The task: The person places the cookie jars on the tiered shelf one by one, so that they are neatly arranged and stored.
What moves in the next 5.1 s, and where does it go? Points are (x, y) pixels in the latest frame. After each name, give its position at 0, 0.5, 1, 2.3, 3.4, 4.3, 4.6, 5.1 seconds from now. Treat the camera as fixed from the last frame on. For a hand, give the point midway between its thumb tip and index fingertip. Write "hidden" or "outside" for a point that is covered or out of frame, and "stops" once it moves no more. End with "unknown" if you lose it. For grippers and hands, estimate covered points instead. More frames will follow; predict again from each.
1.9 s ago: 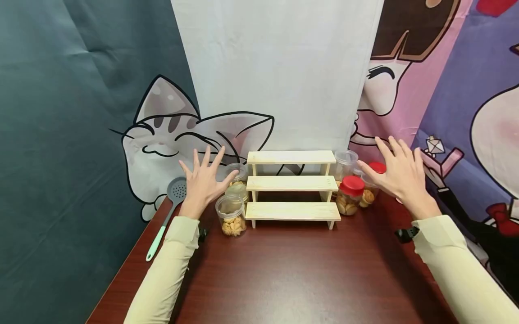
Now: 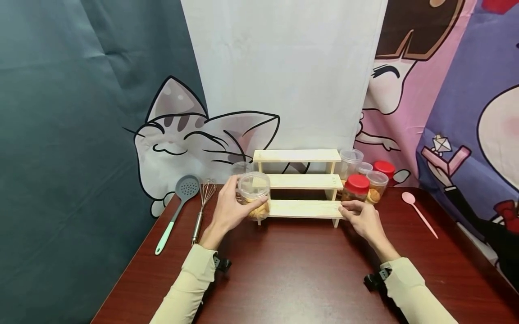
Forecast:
wide clear cookie jar: (255, 196) (289, 178) (308, 155) (329, 140) stops
left hand: (256, 189) (291, 169) (309, 145) (327, 138) (324, 149) (297, 160) (270, 171) (245, 183)

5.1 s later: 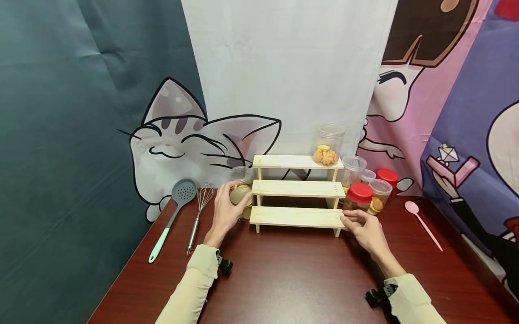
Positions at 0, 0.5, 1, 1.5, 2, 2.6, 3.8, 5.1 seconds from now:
gold-lidded cookie jar: (242, 200) (241, 201) (241, 201) (240, 200) (233, 192) (244, 179) (292, 153) (298, 149)
left hand: (244, 188) (240, 197) (240, 199) (238, 195) (229, 186) (241, 173) (292, 144) (297, 142)

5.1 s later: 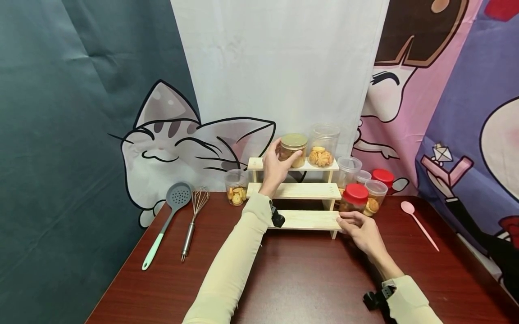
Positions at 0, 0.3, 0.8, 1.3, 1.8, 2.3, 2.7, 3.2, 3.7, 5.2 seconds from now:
tall clear cookie jar: (237, 187) (237, 187) (237, 187) (233, 189) (234, 189) (232, 183) (229, 170) (230, 151) (247, 145) (260, 146)
left hand: (292, 144) (286, 145) (245, 156) (231, 174) (233, 178) (228, 173) (225, 157) (225, 136) (243, 129) (238, 155)

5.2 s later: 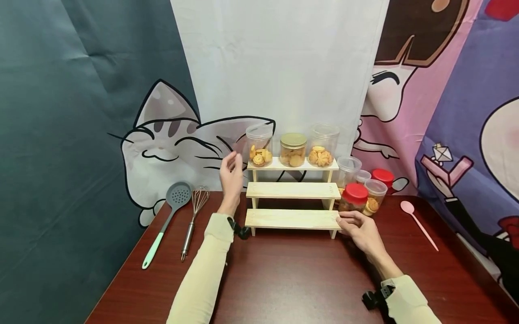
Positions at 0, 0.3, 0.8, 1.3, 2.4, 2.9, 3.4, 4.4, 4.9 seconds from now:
red-lidded cookie jar: (353, 200) (353, 200) (353, 200) (352, 201) (360, 194) (353, 178) (308, 175) (274, 173) (274, 173)
left hand: (238, 155) (240, 192) (250, 209) stops
right hand: (338, 217) (342, 216) (365, 198) (357, 193) (368, 184) (362, 167) (313, 165) (275, 160) (292, 172)

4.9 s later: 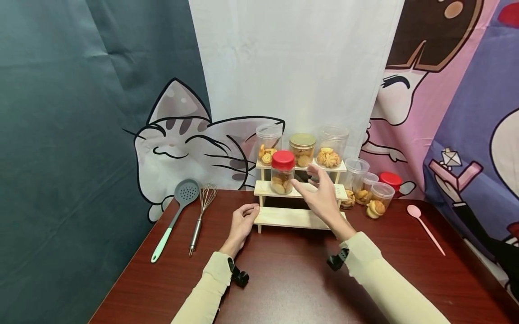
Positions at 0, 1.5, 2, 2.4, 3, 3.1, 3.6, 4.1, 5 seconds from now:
small clear cookie jar: (379, 200) (378, 200) (377, 200) (378, 200) (374, 189) (374, 185) (349, 179) (314, 176) (309, 175)
right hand: (301, 172) (388, 197) (385, 198) (384, 197) (382, 186) (380, 184) (355, 175) (318, 171) (312, 177)

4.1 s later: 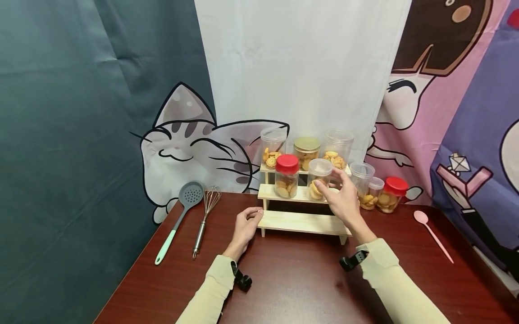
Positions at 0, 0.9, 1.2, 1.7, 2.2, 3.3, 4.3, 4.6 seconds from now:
red-lidded cookie jar: (392, 194) (392, 194) (392, 194) (392, 194) (392, 194) (391, 193) (387, 188) (370, 182)
right hand: (323, 175) (316, 181) (327, 189) (358, 188) (377, 180) (404, 184) (398, 178) (381, 172)

